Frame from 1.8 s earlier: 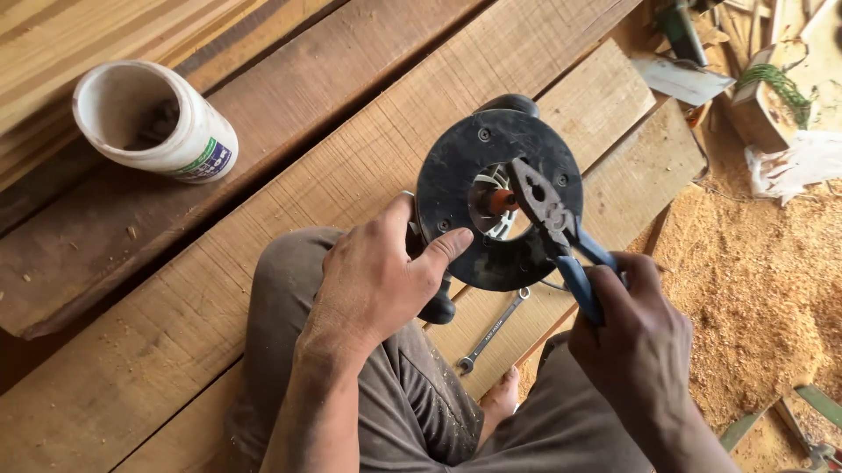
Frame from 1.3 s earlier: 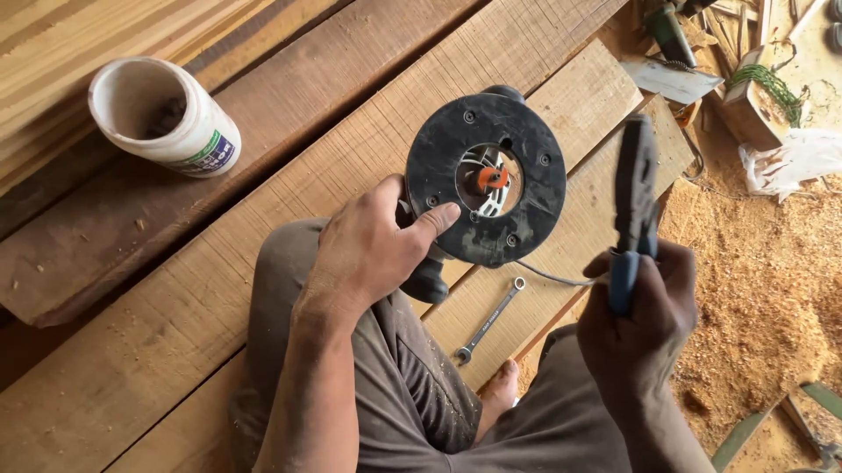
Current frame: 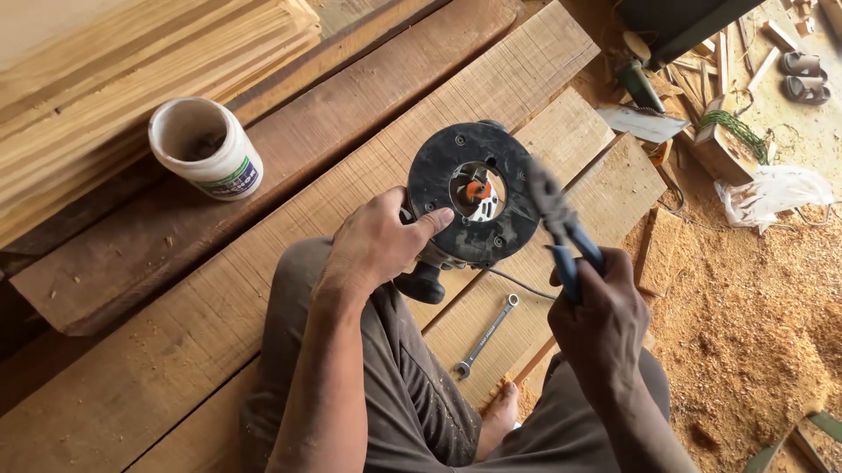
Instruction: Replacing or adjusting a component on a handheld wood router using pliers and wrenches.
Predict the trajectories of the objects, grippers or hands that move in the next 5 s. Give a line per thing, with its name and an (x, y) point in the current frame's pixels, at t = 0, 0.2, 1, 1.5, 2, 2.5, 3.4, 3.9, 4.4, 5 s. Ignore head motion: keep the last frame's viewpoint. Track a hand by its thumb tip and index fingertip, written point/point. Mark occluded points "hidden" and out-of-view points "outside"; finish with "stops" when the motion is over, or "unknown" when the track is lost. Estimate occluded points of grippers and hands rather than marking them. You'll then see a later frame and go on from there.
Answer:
yellow wood router with black round base: (471, 198) (470, 197) (452, 201) (452, 201) (465, 197) (473, 196) (473, 200) (464, 204) (467, 199) (469, 199)
blue-handled pliers: (563, 230) (588, 222) (570, 218) (551, 240) stops
large dark open-end wrench: hidden hidden (296, 172) (525, 297) (529, 248) (517, 218) (509, 240) (494, 251) (495, 246) (498, 242)
left hand: (447, 218)/(420, 221) (410, 212)/(387, 223) (308, 168)/(307, 165) (538, 314)/(527, 311) (469, 126)/(469, 118) (466, 139)/(477, 125) (473, 143)/(472, 139) stops
right hand: (572, 284)/(564, 279) (586, 282)/(569, 275) (564, 248)/(586, 231) (544, 360)/(537, 324) (568, 277)/(545, 247) (556, 240)/(534, 230) (522, 284)/(521, 258) (495, 290)/(499, 294) (491, 278)/(491, 296) (495, 272)/(494, 293)

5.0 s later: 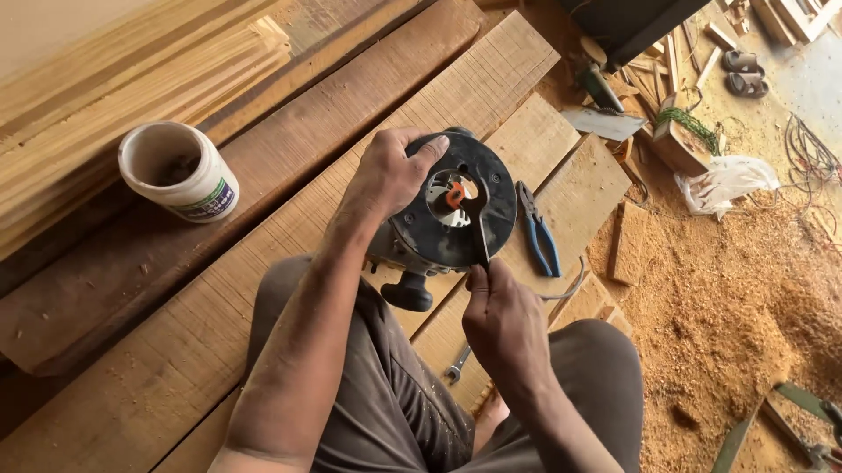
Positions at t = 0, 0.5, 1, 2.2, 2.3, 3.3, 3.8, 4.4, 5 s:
large dark open-end wrench: (480, 242) (484, 244) (488, 239) (507, 245) (508, 247) (486, 254) (467, 263) stops
left hand: (448, 144)/(440, 147) (448, 146)/(444, 143) (475, 148)/(471, 145) (476, 161)/(472, 145) (477, 160)/(471, 143) (469, 160)/(459, 152) (448, 150)/(425, 146) (471, 251)/(456, 250) (465, 268)/(487, 291)
right hand: (479, 271)/(481, 293) (489, 265)/(505, 304) (492, 265)/(510, 297) (532, 272)/(528, 256) (530, 272)/(522, 254) (493, 300)/(489, 262) (467, 316)/(474, 270) (459, 313)/(466, 316) (467, 307)/(470, 319)

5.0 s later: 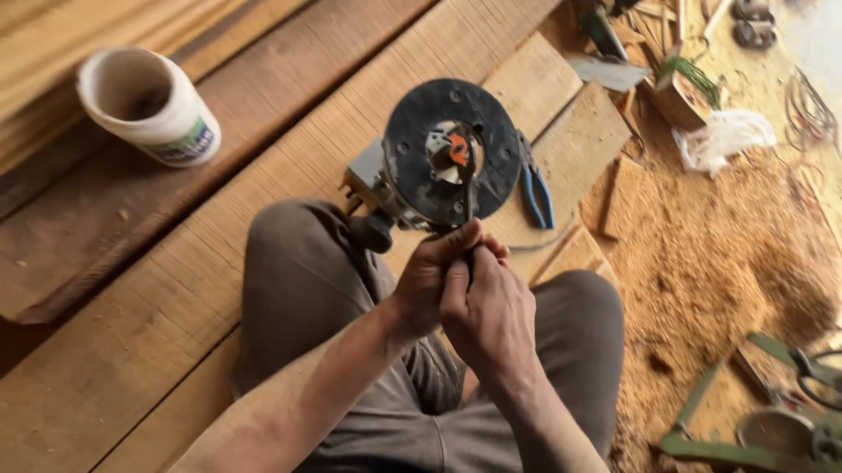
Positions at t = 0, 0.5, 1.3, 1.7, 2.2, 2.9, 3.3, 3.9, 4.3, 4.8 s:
yellow wood router with black round base: (441, 160) (441, 160) (441, 160) (441, 160) (441, 160) (441, 160) (441, 160) (454, 164) (453, 145) (461, 132)
blue-handled pliers: (534, 183) (524, 176) (509, 306) (516, 328) (567, 338) (566, 188) (554, 183) (576, 202) stops
large dark open-end wrench: (470, 210) (455, 228) (462, 224) (464, 225) (461, 220) (462, 228) (455, 244) (426, 121) (407, 41) (431, 13)
left hand: (467, 222)/(489, 246) (448, 215)/(454, 229) (461, 219)/(465, 233) (458, 215)/(466, 234) (458, 214)/(466, 234) (448, 213)/(446, 262) (461, 260)/(429, 299) (448, 233)/(439, 263) (447, 75)/(423, 89) (444, 47)/(433, 63)
right hand: (468, 262)/(470, 274) (516, 220)/(549, 186) (544, 323)/(551, 291) (536, 333)/(550, 301) (547, 333)/(554, 304) (547, 219)/(556, 221) (543, 175)/(571, 166) (531, 171)/(512, 170) (538, 129)/(517, 132) (552, 108)/(533, 124)

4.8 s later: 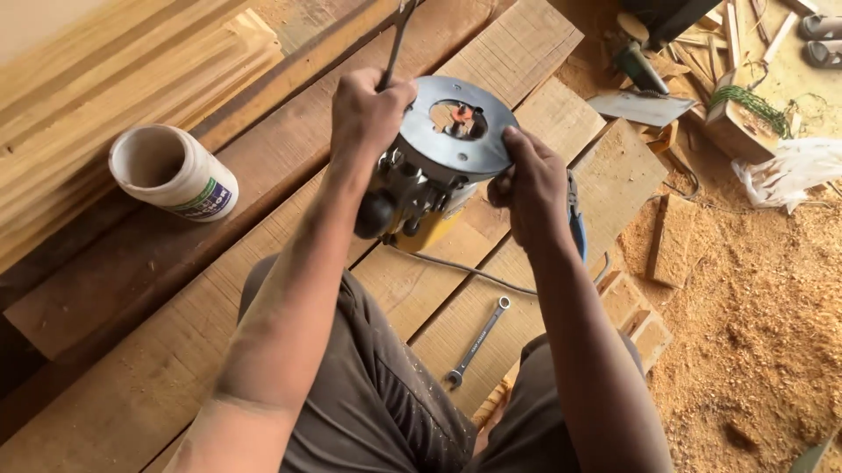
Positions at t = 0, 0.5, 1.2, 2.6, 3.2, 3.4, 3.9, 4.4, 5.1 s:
yellow wood router with black round base: (441, 158) (444, 155) (438, 159) (432, 158) (429, 151) (426, 150) (426, 148) (422, 147) (421, 139)
large dark open-end wrench: (393, 59) (393, 49) (391, 49) (400, 41) (409, 40) (410, 41) (404, 38) (390, 31) (374, 28)
left hand: (408, 85)/(402, 100) (407, 85)/(403, 100) (407, 80)/(403, 99) (400, 75)/(397, 95) (405, 76)/(407, 92) (404, 76)/(409, 92) (402, 73)/(398, 97) (394, 74)/(390, 92) (392, 65)/(386, 79)
right hand: (517, 127)/(502, 144) (511, 130)/(492, 144) (508, 132)/(486, 140) (498, 138)/(488, 171) (479, 142)/(468, 177) (476, 144)/(465, 179) (476, 141)/(464, 173) (476, 139)/(467, 175) (479, 126)/(465, 164)

